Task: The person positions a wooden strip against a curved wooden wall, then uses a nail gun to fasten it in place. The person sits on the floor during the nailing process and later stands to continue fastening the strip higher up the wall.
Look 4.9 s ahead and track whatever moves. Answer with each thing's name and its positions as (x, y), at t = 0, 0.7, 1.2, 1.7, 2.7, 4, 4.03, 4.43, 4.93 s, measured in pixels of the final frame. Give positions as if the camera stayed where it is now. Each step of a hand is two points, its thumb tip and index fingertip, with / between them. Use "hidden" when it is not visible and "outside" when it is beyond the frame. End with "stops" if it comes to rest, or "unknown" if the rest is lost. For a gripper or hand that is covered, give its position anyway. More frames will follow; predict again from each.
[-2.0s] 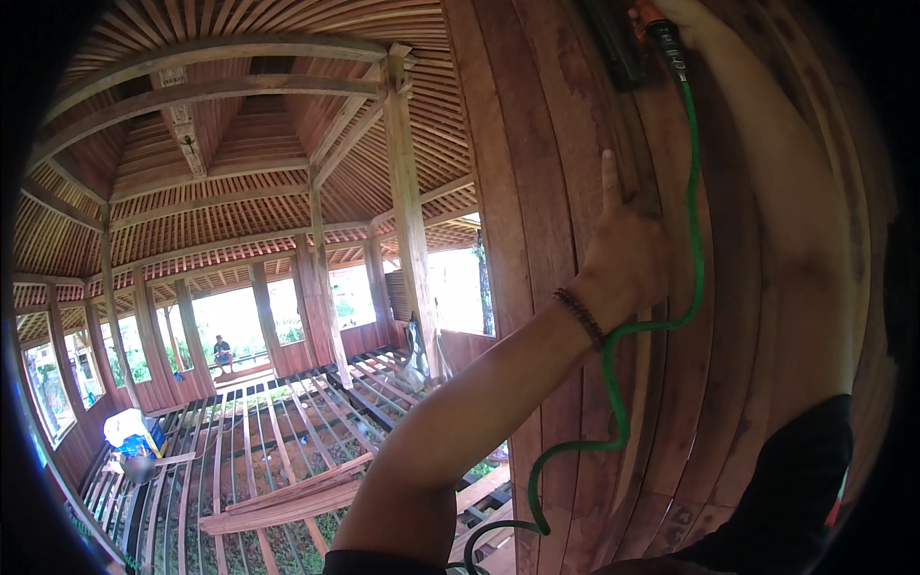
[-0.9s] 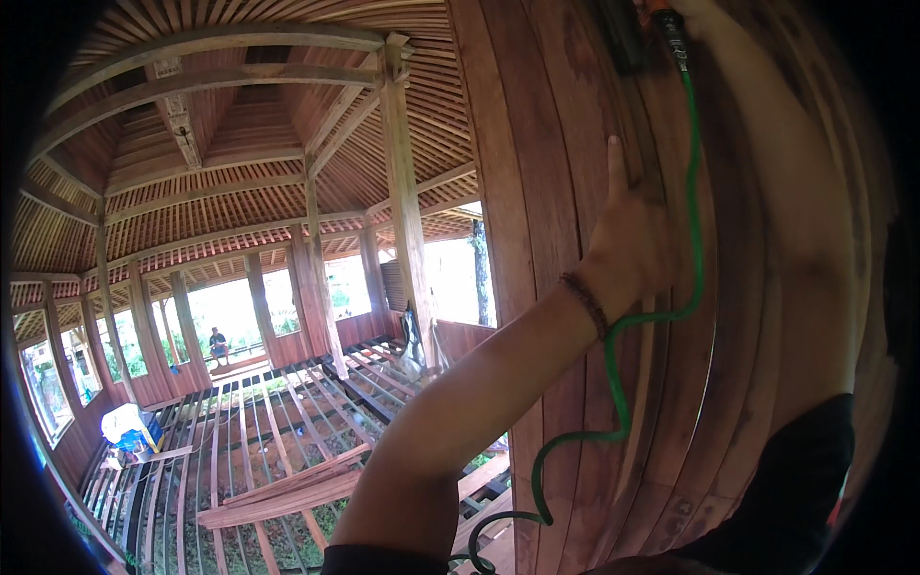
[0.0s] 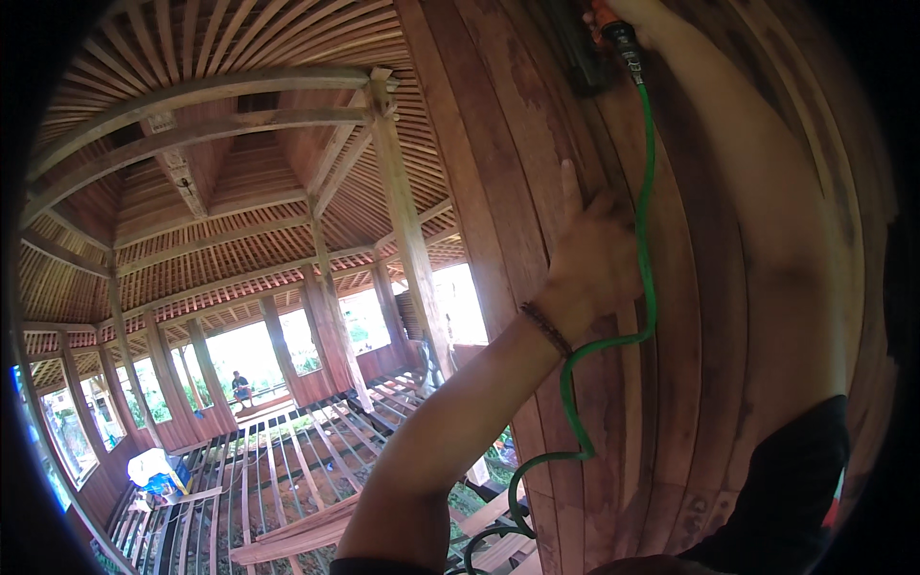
orange pneumatic nail gun with green hose: (595, 22) (613, 43) (690, 257) (570, 489) (552, 569) outside outside outside outside
left hand: (635, 268)/(625, 257) (629, 245)/(631, 217) (600, 409)/(555, 329) (560, 551)/(532, 519) outside outside outside outside outside
right hand: outside outside (677, 321)/(691, 265) (561, 531)/(572, 502) outside outside outside outside outside

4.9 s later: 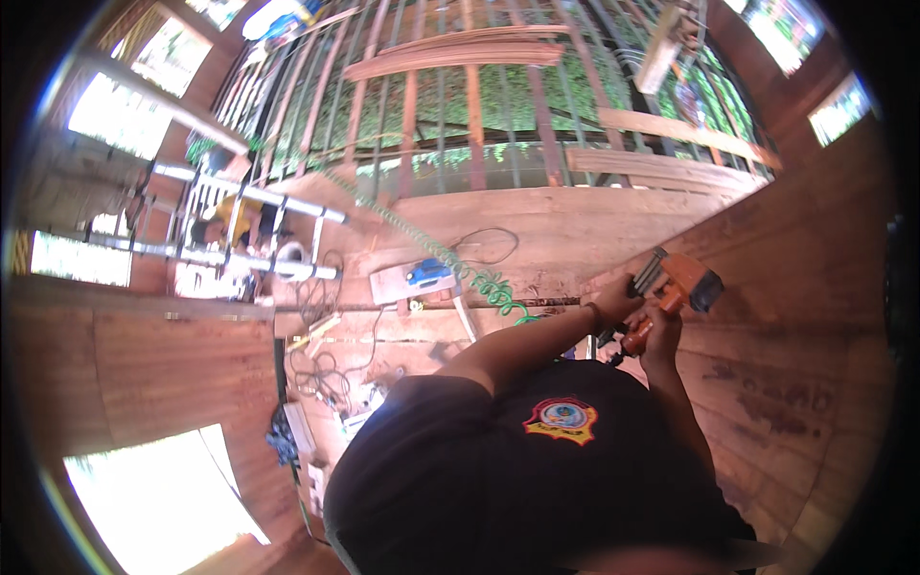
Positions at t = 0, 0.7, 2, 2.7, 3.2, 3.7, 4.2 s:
orange pneumatic nail gun with green hose: (670, 290) (662, 283) (786, 260) hidden hidden hidden hidden
left hand: (642, 300)/(635, 284) (641, 297)/(641, 274) (748, 256)/(745, 244) unknown
right hand: (648, 309)/(646, 315) (642, 301)/(644, 306) (743, 319)/(788, 302) unknown

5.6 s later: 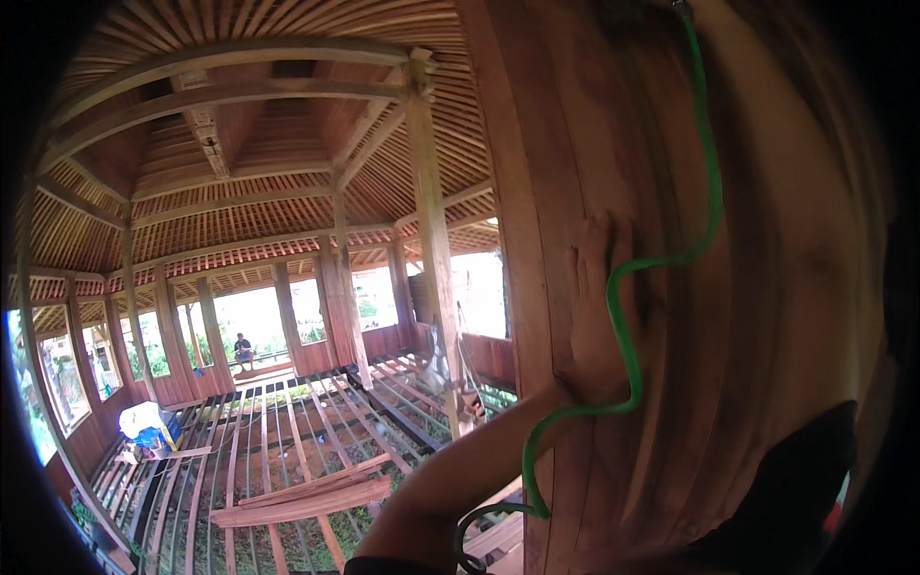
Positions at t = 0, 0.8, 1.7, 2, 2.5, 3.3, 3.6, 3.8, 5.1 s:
orange pneumatic nail gun with green hose: hidden (788, 515) outside outside outside outside hidden hidden hidden
left hand: (648, 294)/(620, 217) (633, 290)/(628, 233) (609, 279)/(606, 249) (570, 540)/(566, 521) outside outside unknown
right hand: outside outside/(781, 539) outside outside outside outside outside outside unknown

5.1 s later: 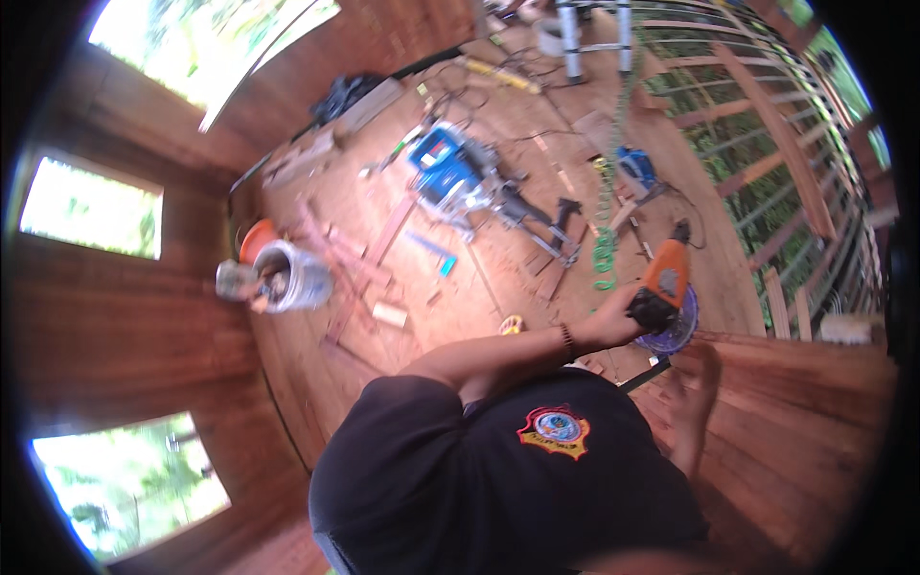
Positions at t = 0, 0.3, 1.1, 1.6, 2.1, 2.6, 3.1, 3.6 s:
orange pneumatic nail gun with green hose: (663, 282) (640, 273) (523, 302) (470, 189) (393, 86) (367, 83) (396, 132) (383, 138)
left hand: (661, 325)/(667, 308) (643, 307)/(649, 289) (394, 414)/(391, 419) (361, 333)/(364, 332) (301, 218)/(300, 219) (315, 151)/(306, 147) (365, 130)/(362, 112) (361, 124)/(362, 109)
right hand: (682, 382)/(703, 356) (613, 329)/(622, 301) (549, 340)/(557, 324) (496, 220)/(499, 204) (411, 100)/(410, 85) (360, 99)/(368, 95) (373, 137)/(377, 140) (362, 139)/(366, 142)

